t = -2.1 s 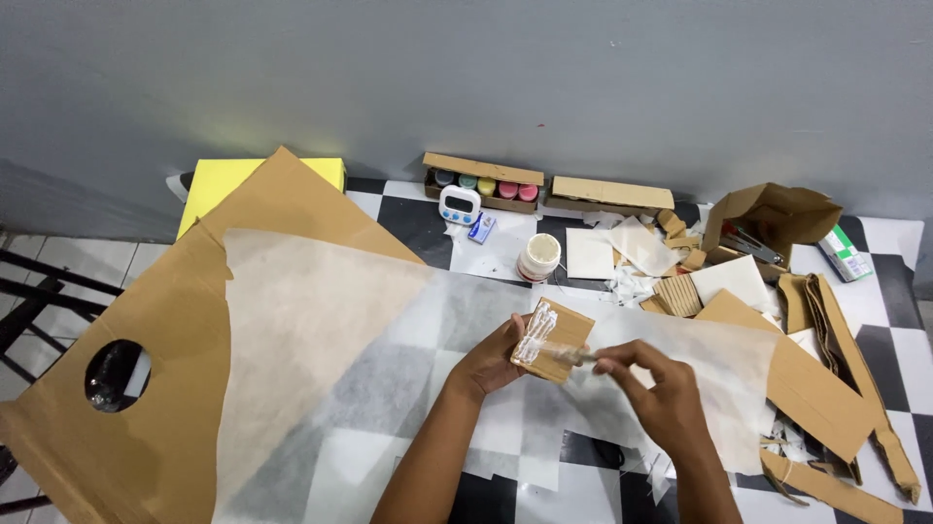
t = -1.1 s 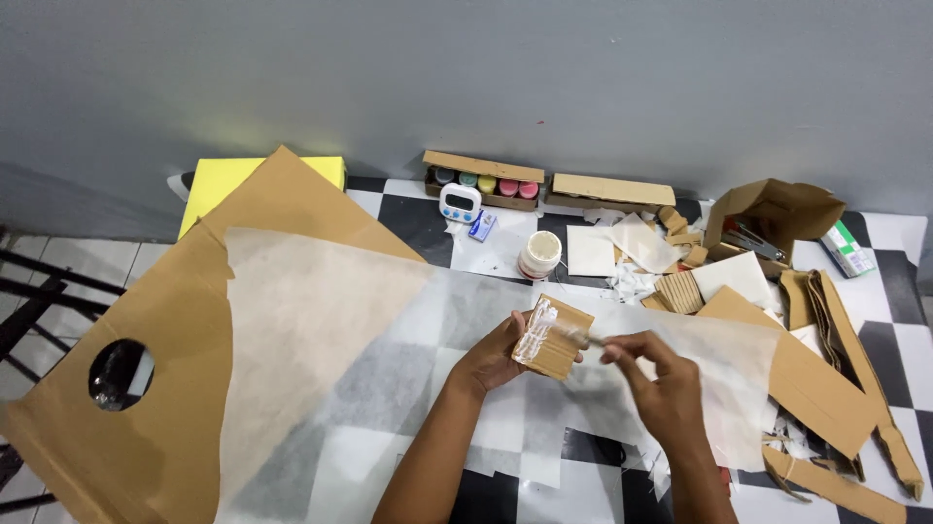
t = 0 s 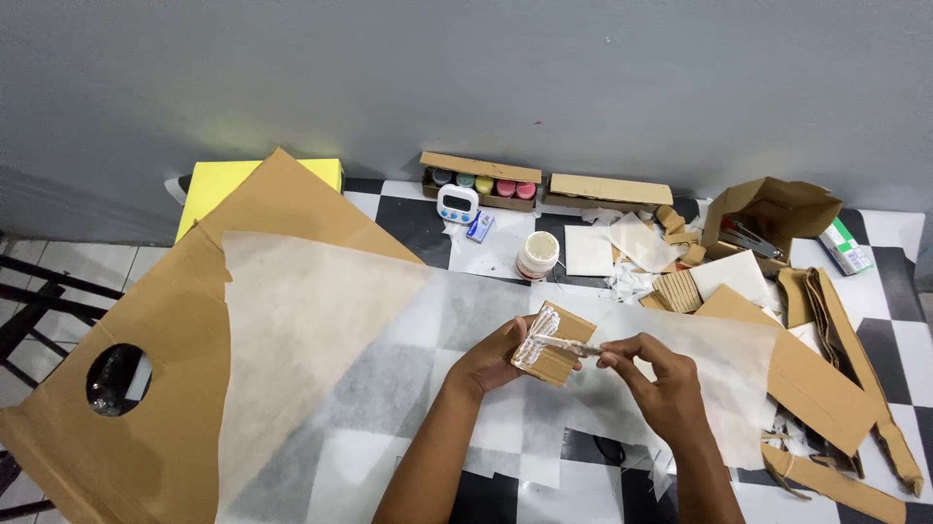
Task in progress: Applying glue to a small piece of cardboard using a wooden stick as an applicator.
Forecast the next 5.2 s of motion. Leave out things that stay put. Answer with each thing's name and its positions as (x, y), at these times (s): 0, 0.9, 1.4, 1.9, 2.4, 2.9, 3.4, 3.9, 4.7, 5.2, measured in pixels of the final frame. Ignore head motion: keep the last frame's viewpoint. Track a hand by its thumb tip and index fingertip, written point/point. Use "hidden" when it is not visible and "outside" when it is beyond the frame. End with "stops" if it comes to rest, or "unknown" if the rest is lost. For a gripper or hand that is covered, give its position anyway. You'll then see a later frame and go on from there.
small square cardboard piece: (554, 344) (555, 343) (555, 343) (552, 340) (552, 336) (552, 339) (552, 336) (547, 330) stops
flat wooden stick: (571, 346) (580, 338) (593, 317) (580, 346) (597, 336) (571, 363) (589, 345) (583, 348) (580, 352) (592, 330)
left hand: (519, 317)/(580, 324) (519, 324)/(581, 326) (519, 319)/(580, 323) (518, 316)/(577, 320) (517, 313)/(575, 317) (518, 313)/(572, 321) (518, 312)/(574, 318) (513, 304)/(569, 315) stops
right hand: (609, 357)/(609, 355) (616, 354)/(615, 351) (622, 342)/(623, 338) (617, 360)/(617, 353) (623, 363)/(625, 358) (607, 375)/(605, 376) (623, 361)/(623, 360) (619, 367)/(618, 362) (617, 367)/(613, 369) (626, 341)/(621, 343)

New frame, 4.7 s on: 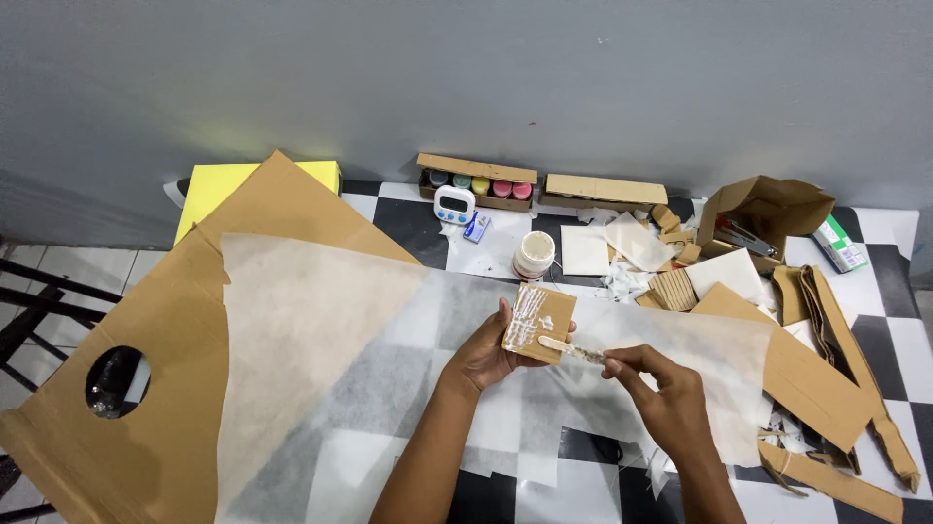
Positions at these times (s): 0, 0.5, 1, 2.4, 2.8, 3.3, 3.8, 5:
small square cardboard piece: (539, 323) (538, 326) (537, 325) (511, 290) (510, 291) (509, 289) (508, 289) (512, 296)
flat wooden stick: (574, 351) (586, 328) (589, 320) (530, 241) (525, 241) (521, 240) (521, 241) (569, 219)
left hand: (504, 301)/(559, 305) (506, 303)/(560, 309) (504, 302)/(559, 308) (474, 272)/(521, 275) (473, 272)/(518, 274) (472, 272)/(515, 274) (471, 272)/(513, 273) (470, 277)/(520, 280)
right hand: (610, 364)/(607, 366) (619, 339)/(615, 341) (623, 335)/(622, 339) (544, 244)/(537, 246) (537, 238)/(536, 242) (527, 232)/(527, 232) (528, 236)/(526, 239) (600, 203)/(597, 198)

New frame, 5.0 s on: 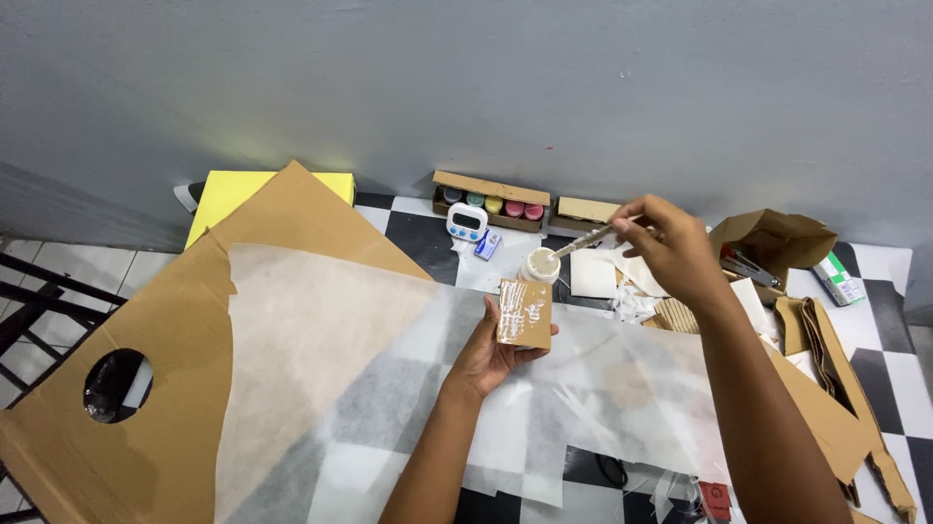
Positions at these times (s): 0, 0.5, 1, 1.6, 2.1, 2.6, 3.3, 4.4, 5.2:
small square cardboard piece: (525, 313) (536, 328) (541, 329) (544, 337) (545, 336) (544, 338) (545, 335) stops
flat wooden stick: (586, 240) (602, 318) (596, 344) (594, 325) (597, 336) (597, 326) (595, 333) (584, 350) (570, 357)
left hand: (485, 292)/(533, 297) (497, 303)/(547, 308) (502, 305)/(550, 312) (508, 306)/(555, 317) (509, 311)/(563, 318) (508, 312)/(561, 320) (510, 308)/(561, 317) stops
right hand: (618, 226)/(615, 221) (655, 314)/(643, 307) (645, 344)/(637, 336) (642, 337)/(635, 329) (645, 344)/(637, 338) (636, 345)/(629, 336) (635, 352)/(627, 345) (626, 370)/(619, 360) (613, 373)/(603, 362)

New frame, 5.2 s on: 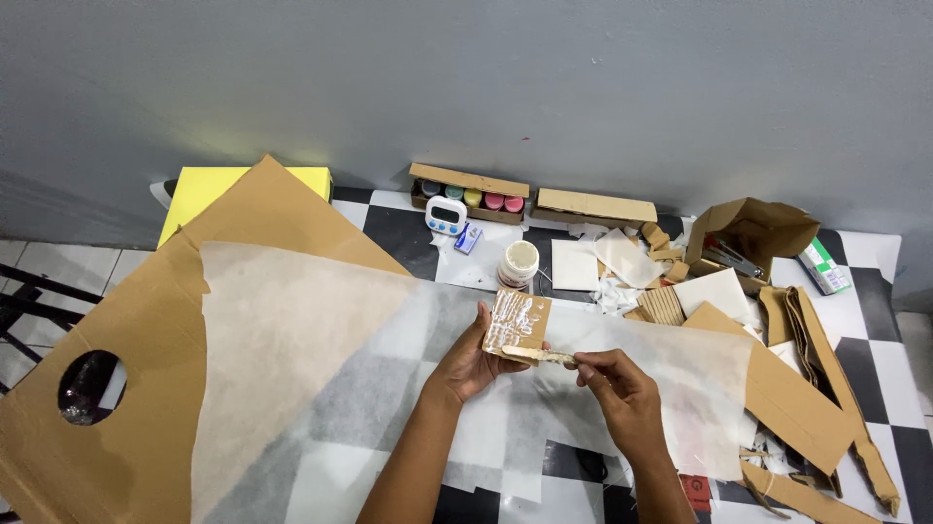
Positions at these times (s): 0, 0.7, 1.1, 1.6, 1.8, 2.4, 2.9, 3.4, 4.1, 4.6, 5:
flat wooden stick: (542, 355) (557, 350) (558, 358) (555, 355) (559, 351) (551, 352) (569, 354) (565, 351) (579, 329) stops
right hand: (585, 370)/(576, 359) (599, 359)/(591, 351) (599, 358)/(590, 352) (595, 351)/(586, 347) (600, 347)/(589, 341) (590, 345)/(580, 341) (612, 360)/(605, 352) (610, 361)/(602, 352) (620, 344)/(616, 332) stops

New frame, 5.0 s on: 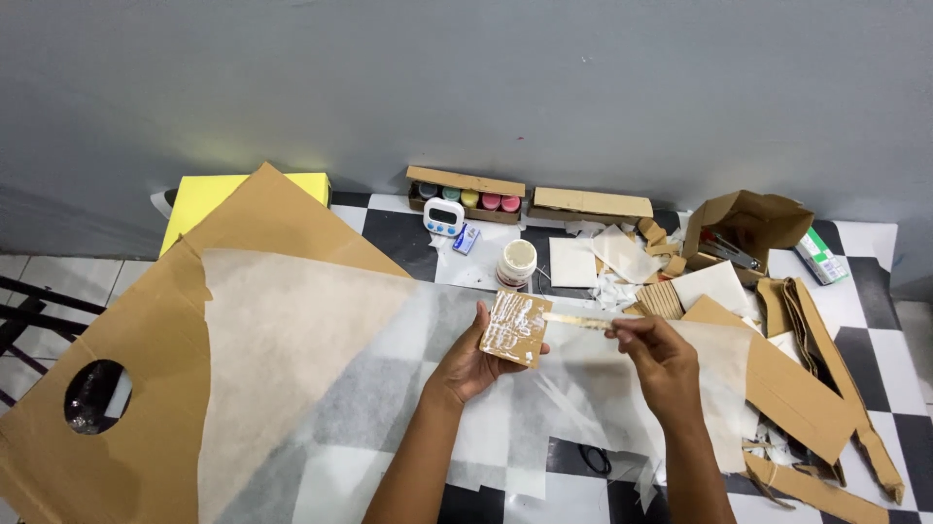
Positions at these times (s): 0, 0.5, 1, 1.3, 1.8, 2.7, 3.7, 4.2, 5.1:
flat wooden stick: (580, 322) (563, 340) (571, 328) (557, 341) (545, 332) (539, 335) (556, 353) (565, 346) (567, 358)
right hand: (620, 338)/(613, 328) (605, 344)/(599, 334) (607, 335)/(600, 327) (595, 340)/(586, 334) (585, 332)/(576, 327) (580, 339)/(573, 337) (600, 350)/(591, 349) (608, 361)/(601, 353) (612, 370)/(605, 357)

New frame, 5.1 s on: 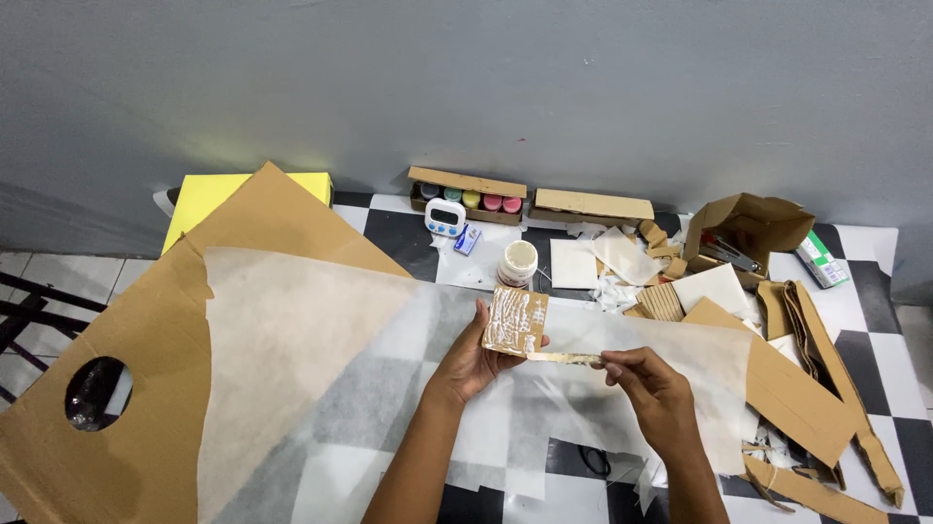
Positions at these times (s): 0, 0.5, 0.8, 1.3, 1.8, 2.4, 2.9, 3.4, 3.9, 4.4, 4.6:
small square cardboard piece: (515, 322) (519, 323) (516, 321) (516, 321) (518, 321) (514, 317) (505, 304) stops
flat wooden stick: (566, 358) (564, 346) (561, 351) (571, 343) (559, 354) (525, 253) (518, 254) (517, 256) (519, 255) (523, 246) (529, 240)
left hand: (479, 302)/(524, 301) (483, 303)/(523, 302) (479, 303)/(523, 300) (481, 303)/(521, 301) (481, 302)/(523, 300) (480, 292)/(525, 301) (470, 285)/(514, 291) stops
right hand: (611, 371)/(604, 357) (606, 361)/(600, 349) (605, 363)/(598, 353) (614, 360)/(609, 349) (605, 362)/(599, 354) (542, 248)/(545, 252) (527, 249)/(523, 249) (525, 246)/(518, 249) (530, 243)/(519, 249) (548, 230)/(534, 234) (558, 225)/(552, 224)

